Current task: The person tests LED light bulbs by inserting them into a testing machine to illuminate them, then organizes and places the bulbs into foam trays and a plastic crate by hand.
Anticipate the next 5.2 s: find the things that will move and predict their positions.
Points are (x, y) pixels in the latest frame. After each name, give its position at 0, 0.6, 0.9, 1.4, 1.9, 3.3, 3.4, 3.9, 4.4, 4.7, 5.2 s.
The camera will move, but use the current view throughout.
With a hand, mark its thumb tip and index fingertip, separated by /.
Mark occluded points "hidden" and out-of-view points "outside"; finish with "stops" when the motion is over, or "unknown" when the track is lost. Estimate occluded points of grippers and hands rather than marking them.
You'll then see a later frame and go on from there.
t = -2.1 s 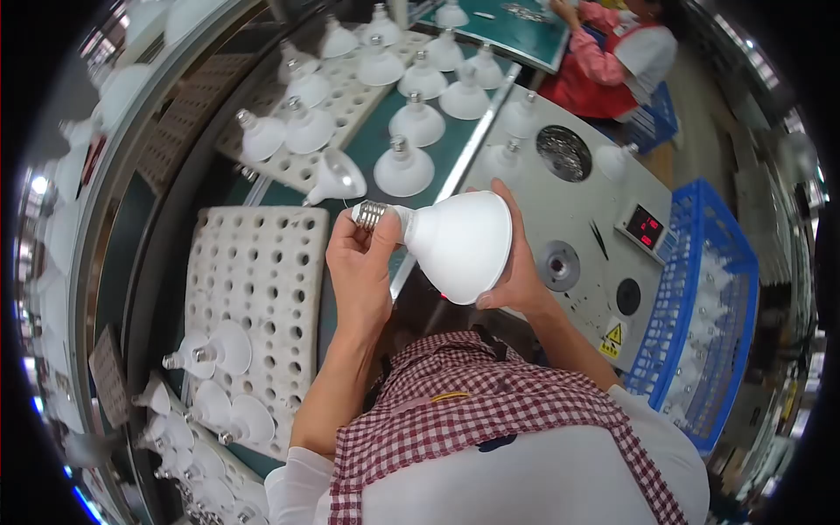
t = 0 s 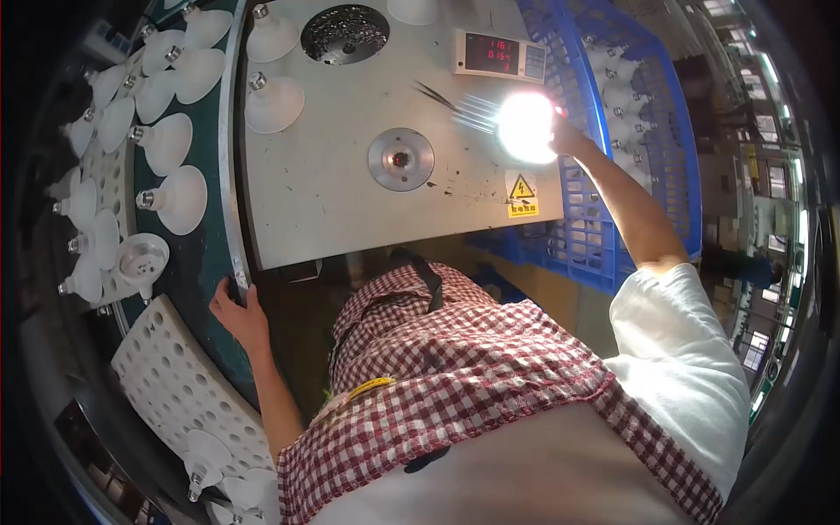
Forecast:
white LED bulb: (528, 127) (394, 151) (392, 154) (336, 201) (288, 134) hidden hidden hidden hidden hidden hidden
white LED bulb: (206, 451) (206, 451) (206, 451) (206, 451) (206, 451) (206, 451) (206, 451) (180, 411) (232, 298) (269, 264) (339, 217)
left hand: (250, 288)/(223, 278) (248, 288)/(222, 279) (250, 286)/(224, 278) (262, 200)/(243, 167) (225, 96)/(202, 74) (174, 428)/(158, 436) (203, 476)/(192, 494) (169, 457)/(161, 454) (166, 402)/(140, 362) (168, 386)/(159, 373) (167, 359)/(175, 324)
right hand: (533, 146)/(527, 102) (418, 187)/(376, 129) (414, 185)/(369, 134) (403, 143)/(336, 160) (425, 137)/(362, 172) (315, 161)/(303, 172) (270, 212)/(267, 219) (201, 389)/(180, 343) (234, 367)/(184, 254) (302, 372)/(225, 192) (388, 319)/(311, 134)

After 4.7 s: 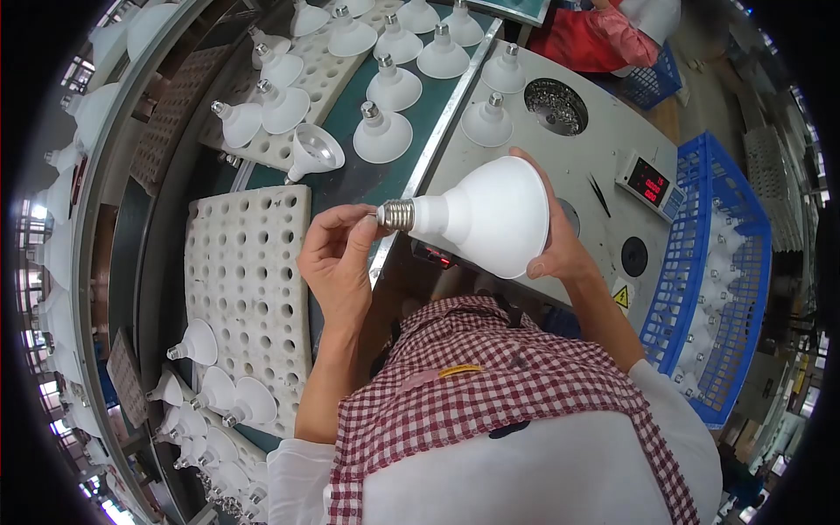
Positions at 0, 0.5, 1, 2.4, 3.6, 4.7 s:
white LED bulb: (486, 217) (543, 222) (662, 259) (594, 223) (568, 248) (552, 57)
left hand: (368, 221)/(361, 209) (373, 208)/(388, 196) (347, 252)/(330, 243) (345, 250)/(328, 243) (572, 208)/(571, 172) (556, 37)/(550, 22)
right hand: (528, 273)/(511, 152) (584, 277)/(575, 162) (655, 279)/(678, 236) (595, 253)/(602, 193) (629, 252)/(576, 224) (646, 269)/(613, 257)

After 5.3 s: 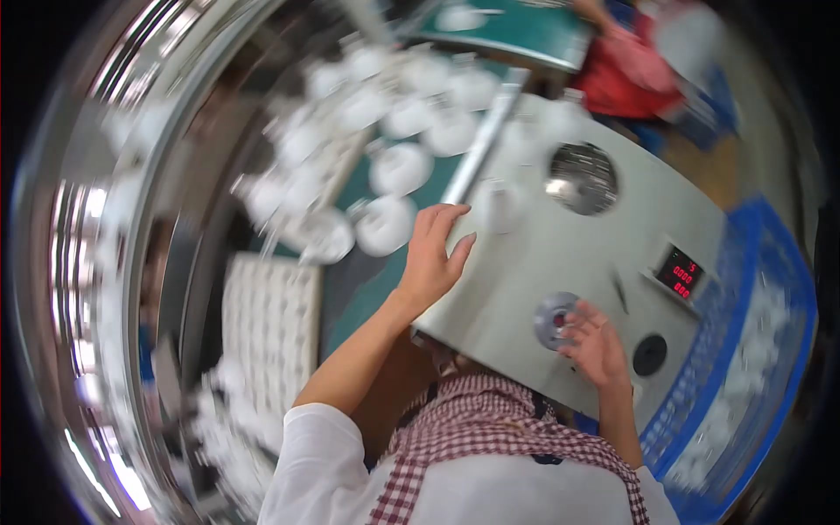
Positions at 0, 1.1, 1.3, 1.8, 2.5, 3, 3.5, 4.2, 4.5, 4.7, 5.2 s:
white LED bulb: hidden (267, 361) (271, 366) (281, 379) (299, 399) (314, 415) (446, 413) (625, 370) (669, 365) (663, 363) (665, 351)
left hand: (463, 237)/(458, 209) (220, 372)/(222, 358) (231, 375)/(231, 359) (220, 379)/(224, 372) (229, 402)/(230, 396) (232, 413)/(237, 407) (201, 413)/(190, 392) (327, 346)/(317, 334) (325, 337)/(307, 329) stops
right hand: (602, 325)/(577, 308) (259, 401)/(260, 331) (254, 400)/(262, 335) (266, 401)/(269, 328) (291, 428)/(283, 347) (268, 424)/(266, 351) unknown

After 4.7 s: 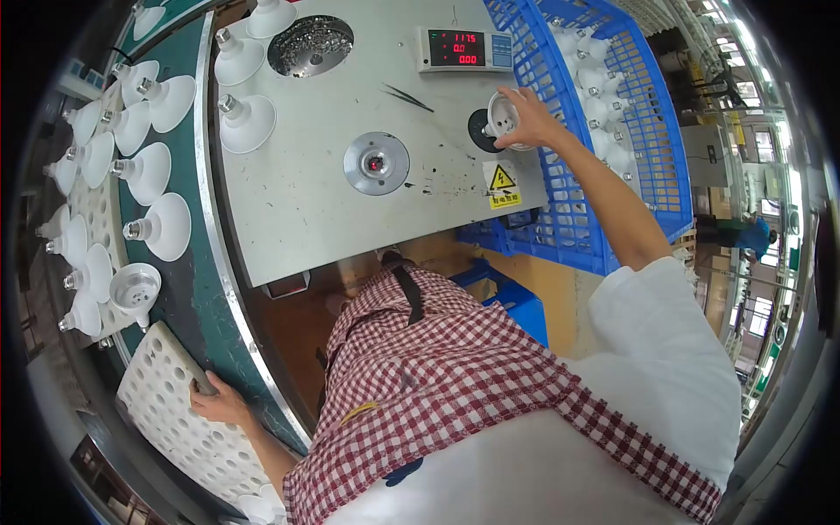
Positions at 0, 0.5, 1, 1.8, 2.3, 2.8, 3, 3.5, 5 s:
white LED bulb: (503, 118) (493, 104) (373, 146) (311, 198) outside (184, 49) stops
white LED bulb: hidden hidden hidden hidden hidden hidden hidden (278, 492) (497, 119)
left hand: (204, 363)/(191, 374) (201, 361)/(190, 372) (203, 361)/(189, 371) (231, 199)/(205, 167) outside (178, 46)/(162, 37) (158, 231)/(137, 217) (272, 520)/outside (256, 245)/(241, 230)
right hand: (498, 139)/(502, 84) (489, 134)/(477, 75) (388, 181)/(340, 131) (352, 130)/(280, 171) (450, 102)/(392, 127) (435, 93)/(399, 115) (297, 122)/(281, 146) (207, 403)/(207, 400) (524, 132)/(519, 92)

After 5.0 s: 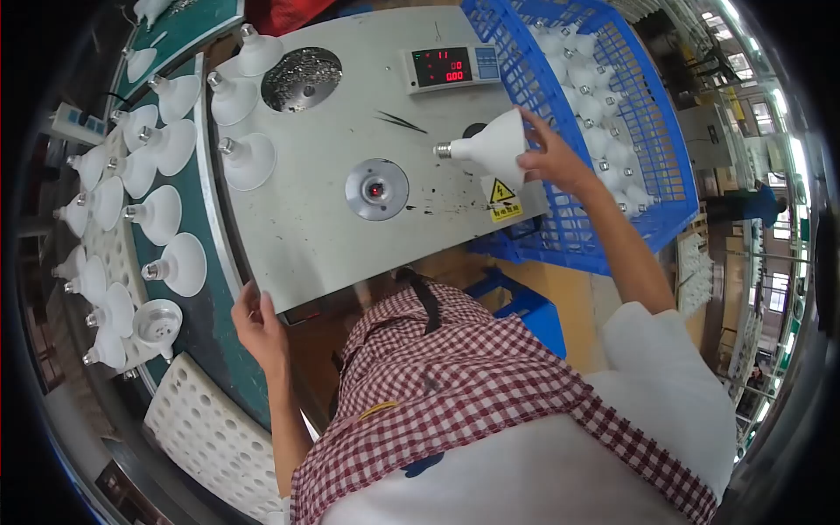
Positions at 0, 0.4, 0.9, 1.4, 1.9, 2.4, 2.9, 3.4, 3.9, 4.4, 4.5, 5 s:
white LED bulb: (490, 147) (466, 184) (459, 181) (509, 133) (492, 125) (402, 168) (384, 178) (350, 221) (214, 208) (307, 122) (301, 107) (301, 121)
left hand: (270, 292)/(254, 278) (364, 202)/(370, 196) (327, 206)/(335, 197) (263, 317)/(254, 309) (266, 321)/(258, 315) (262, 323)/(256, 319) (260, 326)/(254, 323) (263, 249)/(238, 219) (180, 184)/(160, 176) (306, 105)/(281, 87) (295, 116)/(260, 93) outside
right hand: (517, 161)/(509, 115) (522, 186)/(462, 142) (518, 186)/(471, 138) (514, 159)/(515, 102) (495, 155)/(484, 108) (412, 204)/(375, 142) (391, 215)/(339, 175) (364, 186)/(316, 207) (426, 147)/(378, 181) (465, 145)/(424, 165) (435, 143)/(398, 167) (238, 345)/(246, 352)

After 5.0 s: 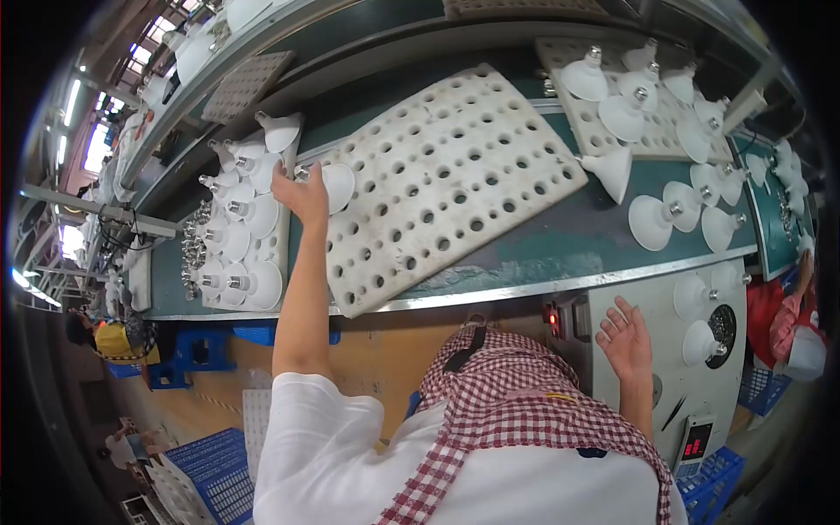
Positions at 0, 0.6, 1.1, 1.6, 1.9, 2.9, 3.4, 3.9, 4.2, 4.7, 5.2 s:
white LED bulb: (331, 185) (618, 260) (692, 368) (699, 396) (696, 411) (656, 492) (651, 475) (664, 475) (667, 414) (661, 398) (685, 380)
left hand: (324, 163)/(295, 159) (593, 226)/(593, 203) (697, 316)/(697, 305) (709, 320)/(705, 324) (708, 336)/(703, 331) (604, 291)/(612, 278) (601, 290)/(611, 277) (600, 288)/(610, 277) (602, 289)/(611, 278) (601, 287)/(609, 276) (690, 352)/(697, 326)
right hand: (640, 308)/(619, 300) (643, 313)/(640, 236) (693, 420)/(707, 347) (686, 442)/(718, 381) (678, 449)/(713, 398) (644, 493)/(671, 498) (642, 477)/(663, 474) (647, 478)/(681, 468) (646, 430)/(687, 407) (639, 414)/(677, 382) (701, 408)/(689, 371)

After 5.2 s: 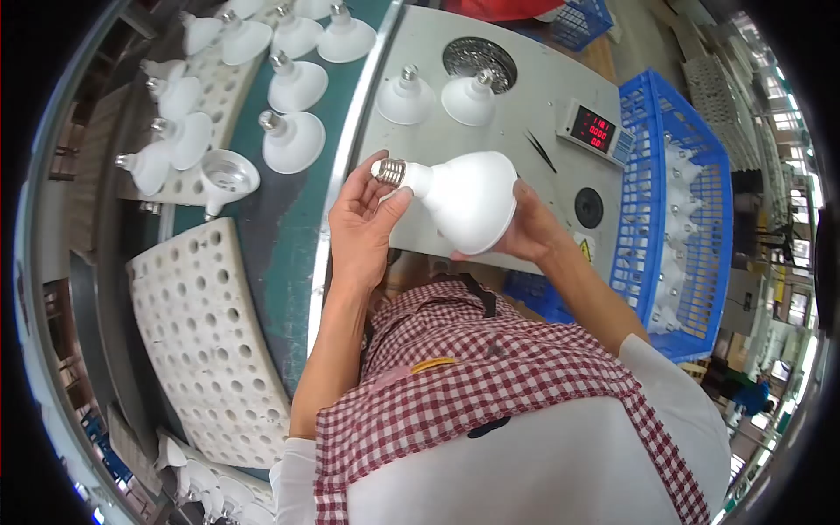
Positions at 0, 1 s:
white LED bulb: (459, 198) (469, 224)
left hand: (411, 192)/(388, 156) (372, 176)/(380, 167)
right hand: (516, 184)/(461, 170) (532, 184)/(445, 195)

